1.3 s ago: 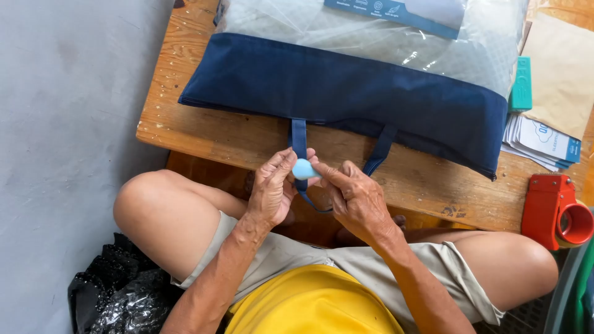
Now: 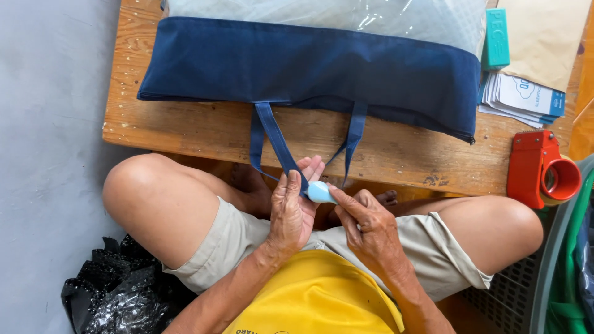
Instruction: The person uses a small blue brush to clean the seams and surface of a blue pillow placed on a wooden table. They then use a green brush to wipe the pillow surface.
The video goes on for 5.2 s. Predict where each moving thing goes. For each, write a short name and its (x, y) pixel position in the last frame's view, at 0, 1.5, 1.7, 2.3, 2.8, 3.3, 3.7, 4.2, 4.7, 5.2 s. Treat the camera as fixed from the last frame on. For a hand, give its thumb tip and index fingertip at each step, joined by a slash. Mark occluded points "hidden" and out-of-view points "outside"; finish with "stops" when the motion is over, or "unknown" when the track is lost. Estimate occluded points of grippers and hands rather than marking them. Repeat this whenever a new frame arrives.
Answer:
pillow in clear and navy bag: (320, 51) (321, 49) (322, 52) (330, 43) (324, 41) (321, 41) (320, 41) (327, 29) outside outside
small light blue brush: (323, 193) (328, 196) (323, 174) (305, 187) (323, 174) (355, 135) (365, 146) (358, 169) (406, 93) (391, 83)
left hand: (293, 173)/(308, 161) (282, 203)/(269, 200) (271, 202)/(261, 202) (275, 207)/(261, 207) (275, 214)/(264, 211) (275, 215)/(263, 211) (279, 218)/(266, 213) (257, 163)/(245, 143) outside outside
right hand: (340, 208)/(331, 186) (345, 218)/(346, 191) (341, 196)/(339, 170) (327, 203)/(320, 180) (351, 186)/(335, 167) (376, 148)/(364, 127) (386, 154)/(372, 139) (381, 180)/(366, 158) (422, 115)/(423, 88) (405, 98)/(403, 77)

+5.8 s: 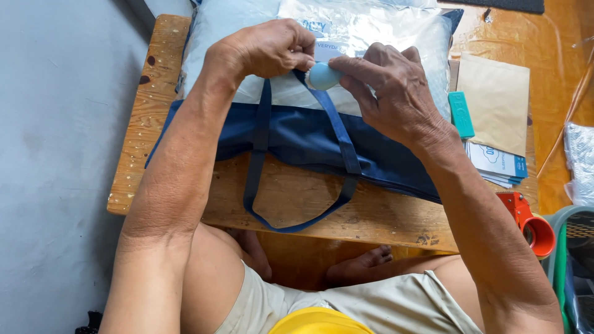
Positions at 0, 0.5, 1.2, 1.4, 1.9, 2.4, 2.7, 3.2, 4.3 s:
pillow in clear and navy bag: (314, 91) (316, 90) (317, 98) (318, 99) (318, 92) (317, 81) (316, 82) (329, 72) (330, 75)
small light blue brush: (326, 76) (338, 91) (364, 184) (356, 139) (351, 136) (322, 64) (336, 96) (384, 116) (317, 109)
left hand: (313, 63)/(307, 71) (321, 45)/(316, 53) (322, 55)/(318, 64) (321, 52)/(315, 64) (318, 47)/(316, 59) (318, 44)/(309, 53) (316, 44)/(310, 54) (340, 103)/(344, 92) outside/(388, 37)
right hand: (343, 80)/(332, 64) (352, 87)/(345, 90) (374, 181)/(365, 180) (375, 141)/(364, 133) (373, 135)/(354, 128) (332, 64)/(335, 62) (346, 99)/(346, 94) (392, 140)/(401, 112) (325, 122)/(322, 99)

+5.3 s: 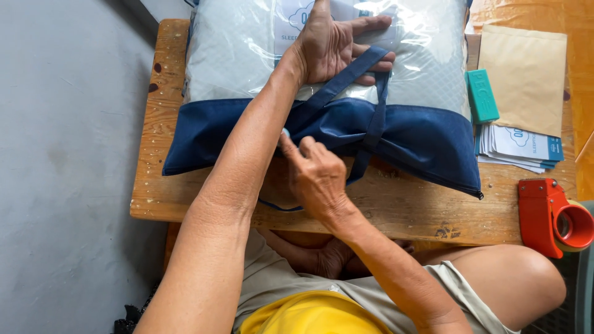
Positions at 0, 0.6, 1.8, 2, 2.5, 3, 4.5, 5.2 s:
pillow in clear and navy bag: (325, 82) (325, 77) (324, 89) (326, 92) (320, 93) (317, 94) (320, 92) (348, 91)
small light blue brush: (285, 135) (339, 82) (369, 164) (396, 189) (363, 160) (388, 158) (453, 114) (450, 166)
left hand: outside/(390, 24) outside/(391, 19) (394, 47)/(393, 26) (393, 82)/(394, 86) (243, 163)/(248, 173) (244, 152)/(239, 155) (288, 137)/(261, 105) (254, 147)/(247, 136)
right hand: (302, 150)/(283, 130) (349, 88)/(348, 71) (380, 178)/(378, 157) (404, 202)/(407, 177) (365, 175)/(366, 175) (384, 172)/(389, 173) (440, 127)/(448, 130) (439, 177)/(446, 170)

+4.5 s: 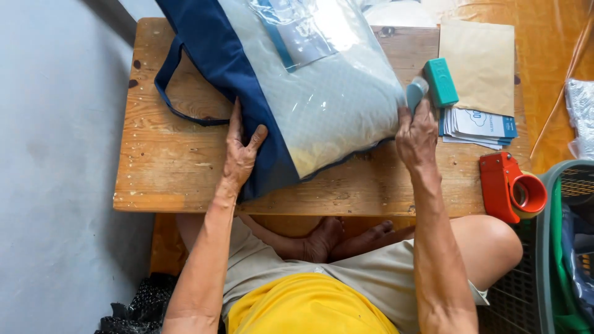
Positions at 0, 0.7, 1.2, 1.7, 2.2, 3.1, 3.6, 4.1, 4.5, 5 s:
pillow in clear and navy bag: (292, 79) (318, 76) (319, 85) (312, 85) (316, 88) (317, 91) (319, 95) (321, 96) (322, 97) (318, 100)
small light blue brush: (415, 95) (414, 140) (234, 185) (276, 173) (243, 170) (276, 178) (315, 161) (314, 168) (321, 169) (351, 166)
left hand: (265, 121)/(238, 93) (234, 133)/(227, 125) (220, 176)/(228, 183) (207, 172)/(218, 180) (222, 171)/(228, 181) (253, 169)/(261, 177) (265, 161)/(275, 173) (285, 160)/(289, 172) (305, 159)/(309, 168) (296, 163)/(305, 168)
right hand: (404, 107)/(412, 110) (406, 151)/(411, 144) (253, 196)/(241, 184) (291, 183)/(280, 170) (261, 182)/(250, 167) (291, 188)/(281, 175) (325, 175)/(320, 156) (324, 182)/(320, 165) (331, 180)/(325, 164) (359, 181)/(360, 161)

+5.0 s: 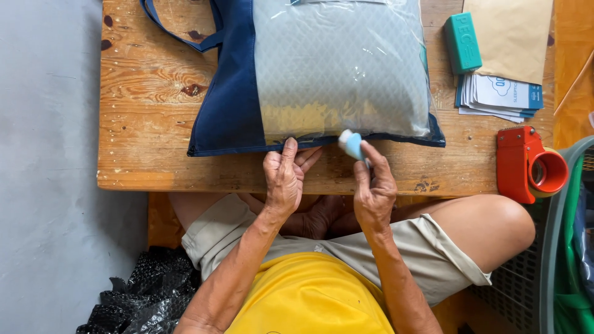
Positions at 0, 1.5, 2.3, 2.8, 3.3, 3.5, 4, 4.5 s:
small light blue brush: (354, 146) (383, 145) (402, 150) (419, 150) (404, 145) (324, 145) (322, 137) (304, 152)
left hand: (292, 141)/(302, 146) (336, 134)/(350, 143) (376, 134)/(383, 144) (383, 139)/(393, 144) (334, 136)/(341, 143) (294, 137)/(302, 147) (300, 135)/(314, 144) (252, 136)/(267, 152)
right hand: (362, 163)/(364, 141) (384, 159)/(393, 140) (399, 162)/(418, 143) (415, 166)/(433, 150) (399, 161)/(418, 143) (326, 160)/(332, 139) (326, 152)/(332, 130) (312, 168)/(313, 146)

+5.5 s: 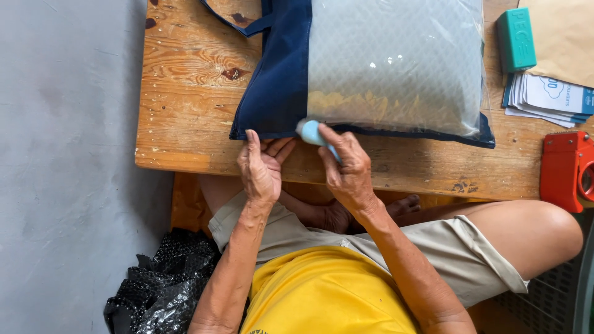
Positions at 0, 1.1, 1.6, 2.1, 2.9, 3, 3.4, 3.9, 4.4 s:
pillow in clear and navy bag: (369, 63) (370, 62) (366, 60) (365, 61) (349, 58) (328, 51) (297, 31) (306, 25) (316, 27)
small light blue brush: (314, 134) (237, 130) (272, 134) (385, 142) (501, 137) (428, 140) (350, 164) (429, 101) (527, 24)
left hand: (251, 130)/(270, 132) (188, 154)/(234, 127) (239, 130)/(242, 133) (313, 134)/(310, 135) (283, 125)/(286, 131) (243, 104)/(248, 112) (261, 108)/(218, 95) (268, 122)/(229, 103) (224, 122)/(227, 128)
right hand: (323, 148)/(321, 126) (260, 146)/(243, 125) (293, 151)/(277, 130) (391, 161)/(398, 138) (482, 137)/(487, 136) (413, 140)/(414, 135) (350, 174)/(343, 156) outside (518, 27)/(527, 28)

